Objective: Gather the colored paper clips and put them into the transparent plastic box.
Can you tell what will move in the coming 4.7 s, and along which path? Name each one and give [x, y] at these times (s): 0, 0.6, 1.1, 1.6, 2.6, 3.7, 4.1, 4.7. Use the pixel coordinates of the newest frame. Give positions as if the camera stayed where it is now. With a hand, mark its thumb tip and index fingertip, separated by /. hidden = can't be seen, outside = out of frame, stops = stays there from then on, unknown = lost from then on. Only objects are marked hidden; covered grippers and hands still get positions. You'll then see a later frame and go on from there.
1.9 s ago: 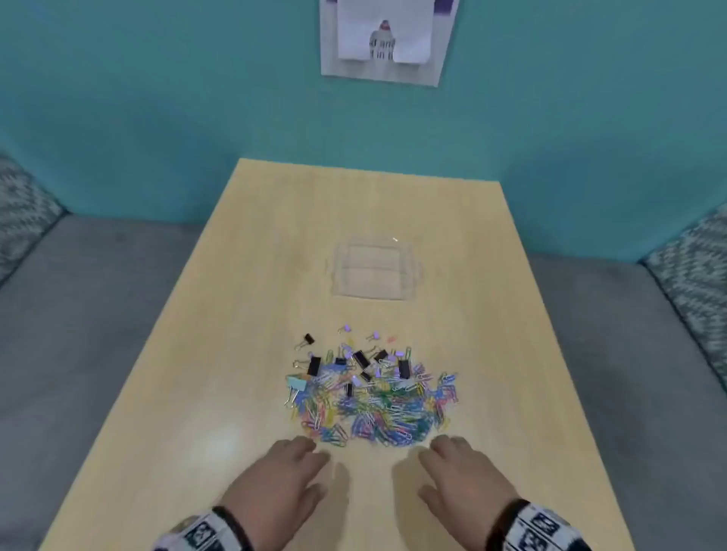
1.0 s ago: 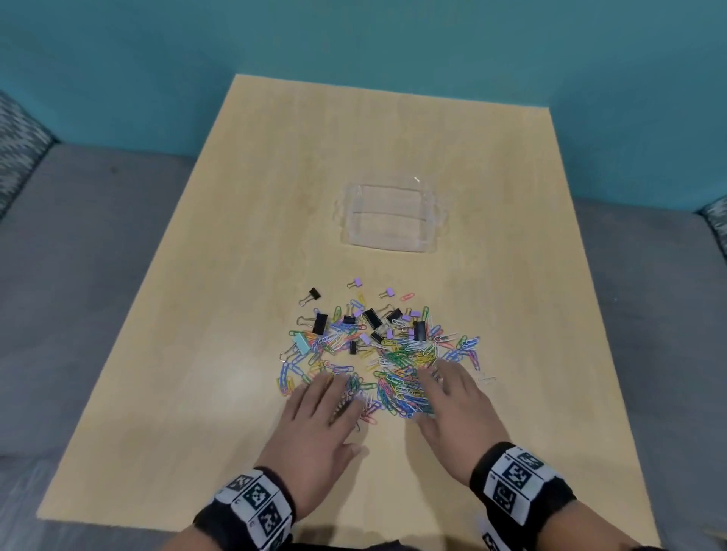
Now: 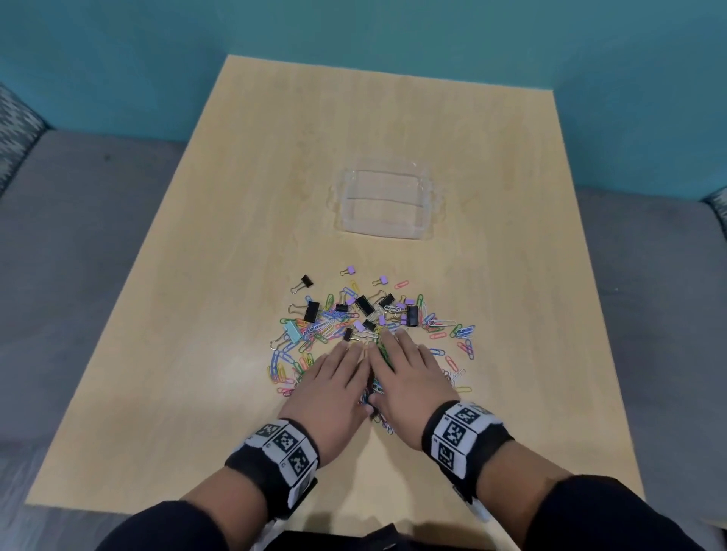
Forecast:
pile of colored paper clips: [370, 361] [364, 381] [381, 387] [380, 386] [386, 385] [362, 386] stops
teal binder clip: [292, 332] [292, 332] [292, 332] [292, 332] [292, 332] [294, 327] [243, 326] [243, 326]
left hand: [367, 407]/[360, 366] [351, 404]/[338, 369] [339, 410]/[327, 370] [347, 413]/[333, 374] [340, 383]/[326, 349] [294, 334]/[282, 329] [307, 357]/[298, 330] [311, 336]/[317, 295]
right hand: [371, 395]/[373, 345] [379, 408]/[378, 362] [419, 388]/[427, 349] [425, 370]/[426, 338] [453, 363]/[428, 317] [414, 407]/[412, 369] [411, 411]/[410, 377] [406, 411]/[404, 373]

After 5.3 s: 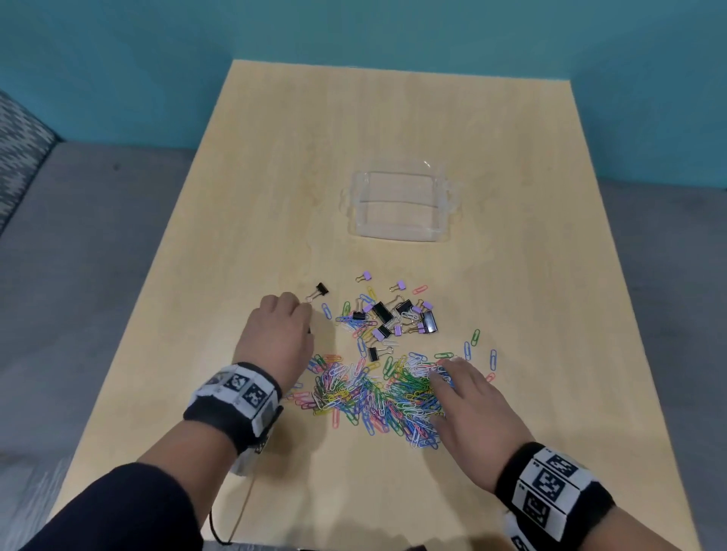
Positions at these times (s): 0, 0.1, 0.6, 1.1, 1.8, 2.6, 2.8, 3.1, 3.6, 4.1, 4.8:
pile of colored paper clips: [381, 395] [381, 395] [397, 400] [398, 403] [387, 402] [393, 411] [403, 411] stops
large black binder clip: [306, 317] [302, 318] [284, 324] stops
large black binder clip: [429, 322] [429, 322] [429, 322] [429, 322] [429, 322] [429, 322] [434, 323] [441, 325] [482, 298] stops
small black binder clip: [373, 353] [373, 353] [373, 353] [373, 353] [373, 353] [373, 353] [365, 349] [354, 343] [334, 332] stops
small black binder clip: [384, 332] [384, 332] [384, 332] [384, 332] [384, 332] [384, 332] [384, 332] [385, 332] hidden hidden [348, 325]
left hand: [302, 345]/[301, 327] [339, 359]/[336, 321] [373, 375]/[360, 340] [369, 357]/[355, 349] [368, 388]/[357, 352] [375, 415]/[370, 372] [380, 401]/[371, 363] [378, 386]/[373, 346] [392, 381]/[382, 344] [387, 383]/[375, 354] [393, 371]/[388, 347]
right hand: [438, 424]/[434, 381] [433, 422]/[429, 379] [433, 423]/[430, 380] [435, 426]/[431, 385] [408, 420]/[404, 377] [410, 402]/[404, 363] [421, 374]/[417, 328] [442, 379]/[438, 335] [439, 373]/[432, 337] [425, 373]/[411, 328] [431, 396]/[417, 354]

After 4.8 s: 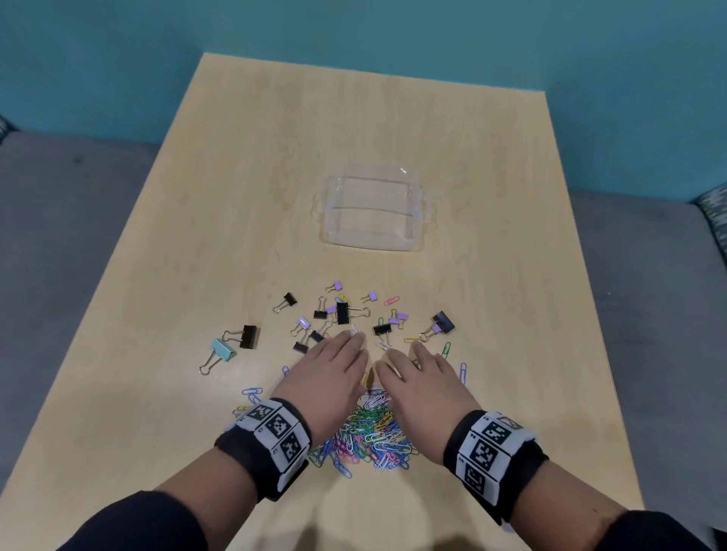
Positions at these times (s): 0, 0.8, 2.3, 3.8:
large black binder clip: [342, 312] [342, 312] [343, 310] [412, 349]
small black binder clip: [383, 329] hidden [373, 323] [427, 308]
left hand: [361, 386]/[357, 360] [341, 384]/[358, 362] [342, 360]/[345, 335] [353, 428]/[348, 395]
right hand: [400, 411]/[387, 368] [403, 417]/[378, 367] [389, 376]/[371, 326] [396, 427]/[394, 380]

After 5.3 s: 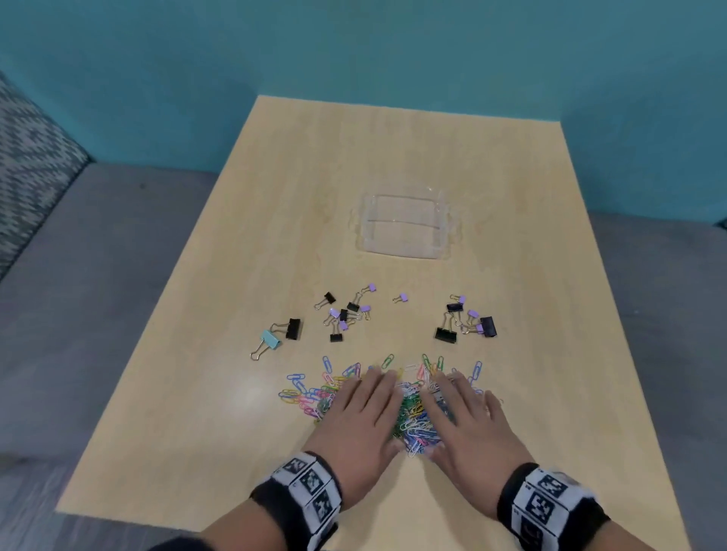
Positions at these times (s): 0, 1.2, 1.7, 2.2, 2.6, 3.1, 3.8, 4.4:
pile of colored paper clips: [411, 411] [385, 394] [391, 384] [396, 403] [395, 389] [395, 389] [388, 402] [393, 406]
small bunch of colored paper clips: hidden hidden hidden [395, 395] [417, 279] [402, 235] stops
left hand: [398, 440]/[392, 392] [368, 455]/[371, 404] [341, 429]/[368, 412] [363, 399]/[370, 397] [372, 279]/[374, 270] [373, 231]/[381, 221] [349, 402]/[334, 375] [354, 476]/[345, 480]
right hand: [430, 451]/[433, 406] [397, 449]/[395, 396] [436, 424]/[406, 396] [432, 397]/[423, 393] [428, 280]/[434, 266] [439, 232]/[440, 220] [423, 403]/[427, 375] [430, 504]/[434, 499]

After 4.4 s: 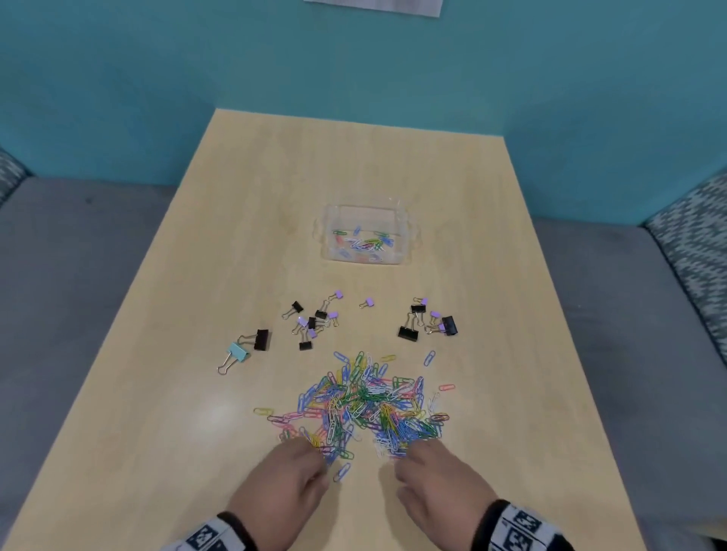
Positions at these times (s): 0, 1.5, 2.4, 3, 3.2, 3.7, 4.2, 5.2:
pile of colored paper clips: [363, 407] [366, 389] [368, 389] [368, 383] [368, 383] [368, 383] [367, 382] [373, 396]
small bunch of colored paper clips: hidden hidden [368, 376] [371, 234] [370, 240] stops
left hand: [328, 479]/[320, 485] [359, 410]/[356, 369] [345, 370]/[353, 370] [356, 219]/[357, 213] [350, 249]/[347, 235] [352, 439]/[350, 437] [360, 451]/[352, 381] [352, 396]/[355, 398]
right hand: [403, 498]/[407, 493] [377, 412]/[371, 373] [396, 376]/[389, 376] [393, 226]/[390, 220] [408, 256]/[405, 246] [395, 432]/[395, 436] [375, 417]/[380, 360] [408, 394]/[395, 389]

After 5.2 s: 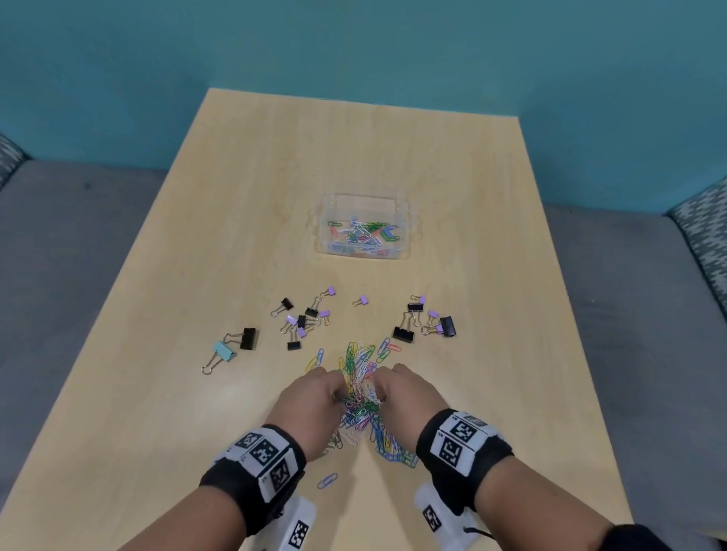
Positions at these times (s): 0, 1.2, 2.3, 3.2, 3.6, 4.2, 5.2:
pile of colored paper clips: [361, 403] [361, 394] [358, 413] [355, 384] [357, 389] [362, 397] [359, 390]
small bunch of colored paper clips: [360, 395] [367, 226] [363, 233] [363, 233] [363, 233] [363, 233] hidden
small bunch of colored paper clips: hidden hidden hidden hidden [356, 394] [362, 373] [360, 223]
left hand: [340, 401]/[342, 404] [357, 202]/[354, 198] [343, 387]/[345, 348] [342, 412]/[349, 377] [323, 422]/[335, 408] [339, 380]/[343, 379] [314, 314]/[333, 297]
right hand: [399, 401]/[384, 396] [385, 211]/[383, 204] [358, 375]/[362, 339] [377, 410]/[364, 372] [397, 408]/[374, 384] [384, 384]/[380, 377] [393, 341]/[392, 333]

